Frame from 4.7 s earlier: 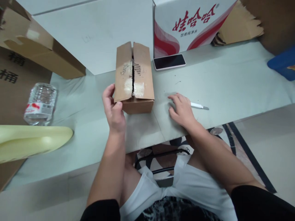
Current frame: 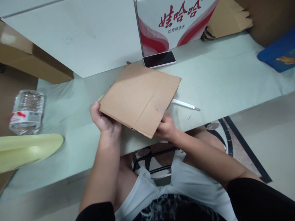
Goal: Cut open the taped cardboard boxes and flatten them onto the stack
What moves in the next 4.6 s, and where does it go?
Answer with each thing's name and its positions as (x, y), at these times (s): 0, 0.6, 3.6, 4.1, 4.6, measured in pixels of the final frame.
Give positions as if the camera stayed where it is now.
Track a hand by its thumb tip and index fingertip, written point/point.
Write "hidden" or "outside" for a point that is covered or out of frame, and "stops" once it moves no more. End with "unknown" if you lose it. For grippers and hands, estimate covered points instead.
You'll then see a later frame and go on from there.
small brown cardboard box: (140, 98) (124, 113) outside outside (225, 5)
left hand: (98, 101)/(108, 100) (66, 110)/(80, 101) (113, 97)/(126, 101) (116, 99)/(128, 104) (117, 100)/(128, 104)
right hand: (144, 129)/(146, 127) (178, 96)/(176, 91) outside (247, 8)/(244, 2) (212, 33)/(214, 27)

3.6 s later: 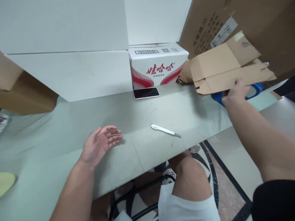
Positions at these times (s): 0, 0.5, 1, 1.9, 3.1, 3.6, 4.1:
small brown cardboard box: (228, 66) (199, 61) (188, 72) (165, 59) hidden hidden hidden
small brown cardboard box: (23, 89) (23, 89) (23, 89) (23, 89) outside outside (16, 177)
left hand: (103, 127)/(115, 130) (106, 128)/(117, 132) (107, 129)/(117, 132) (114, 133)/(122, 136) outside/(7, 167) outside (4, 151)/(3, 136)
right hand: (233, 79)/(232, 77) (201, 71)/(199, 68) (184, 81)/(185, 78) (150, 101)/(145, 92) outside (2, 121)/outside (120, 172)/(112, 181)

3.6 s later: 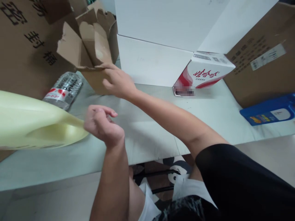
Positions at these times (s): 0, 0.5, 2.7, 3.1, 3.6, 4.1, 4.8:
small brown cardboard box: (88, 60) (158, 115) (187, 106) (186, 105) (175, 100) (183, 102) (181, 101)
white utility knife: (196, 125) (196, 125) (196, 125) (196, 125) (194, 124) (235, 114) (221, 123)
left hand: (101, 111)/(113, 115) (126, 99)/(119, 89) (166, 114)/(158, 118) (176, 115)/(179, 109) (170, 112)/(171, 105) (183, 115)/(182, 108) (184, 117)/(183, 108)
right hand: (106, 79)/(99, 77) (192, 138)/(187, 141) (203, 127)/(192, 116) (194, 130)/(189, 115) (192, 125)/(192, 122) (244, 114)/(237, 100) (211, 120)/(203, 121)

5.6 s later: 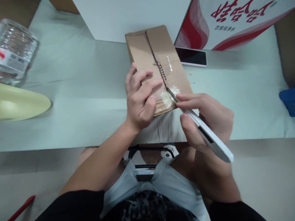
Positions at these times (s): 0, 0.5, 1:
white utility knife: (202, 127) (209, 128) (219, 131)
right hand: (180, 114)/(176, 113) (186, 114)/(181, 115) (195, 119)/(187, 117)

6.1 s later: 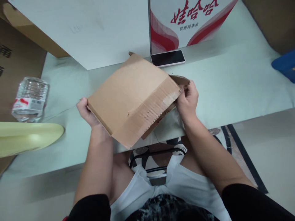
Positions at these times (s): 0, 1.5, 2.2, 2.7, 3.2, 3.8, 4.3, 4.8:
small brown cardboard box: (135, 101) (134, 98) (129, 110) (132, 107) outside outside (240, 20) (233, 28)
right hand: (179, 87)/(177, 82) (143, 134)/(137, 131) (184, 89)/(184, 87) (176, 95)/(173, 96) outside outside/(294, 23) (222, 49)/(224, 44) (192, 61)/(195, 56)

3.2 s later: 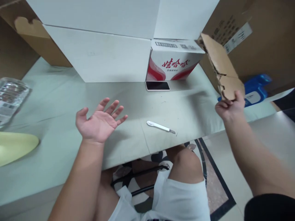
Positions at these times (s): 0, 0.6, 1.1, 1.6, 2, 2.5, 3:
small brown cardboard box: (223, 68) (224, 67) (200, 74) (197, 77) stops
small brown cardboard box: (44, 44) (44, 44) (44, 44) (44, 44) (44, 44) (30, 49) (20, 111)
left hand: (84, 103)/(104, 100) (94, 103)/(109, 102) (106, 103)/(117, 104) (85, 105)/(102, 103) (23, 116)/(52, 109) (6, 119)/(37, 112) outside
right hand: (236, 91)/(230, 91) (223, 82)/(223, 82) (192, 87)/(193, 84) (175, 91)/(177, 88) (54, 82)/(55, 85) (32, 48)/(34, 54) (82, 114)/(82, 121)

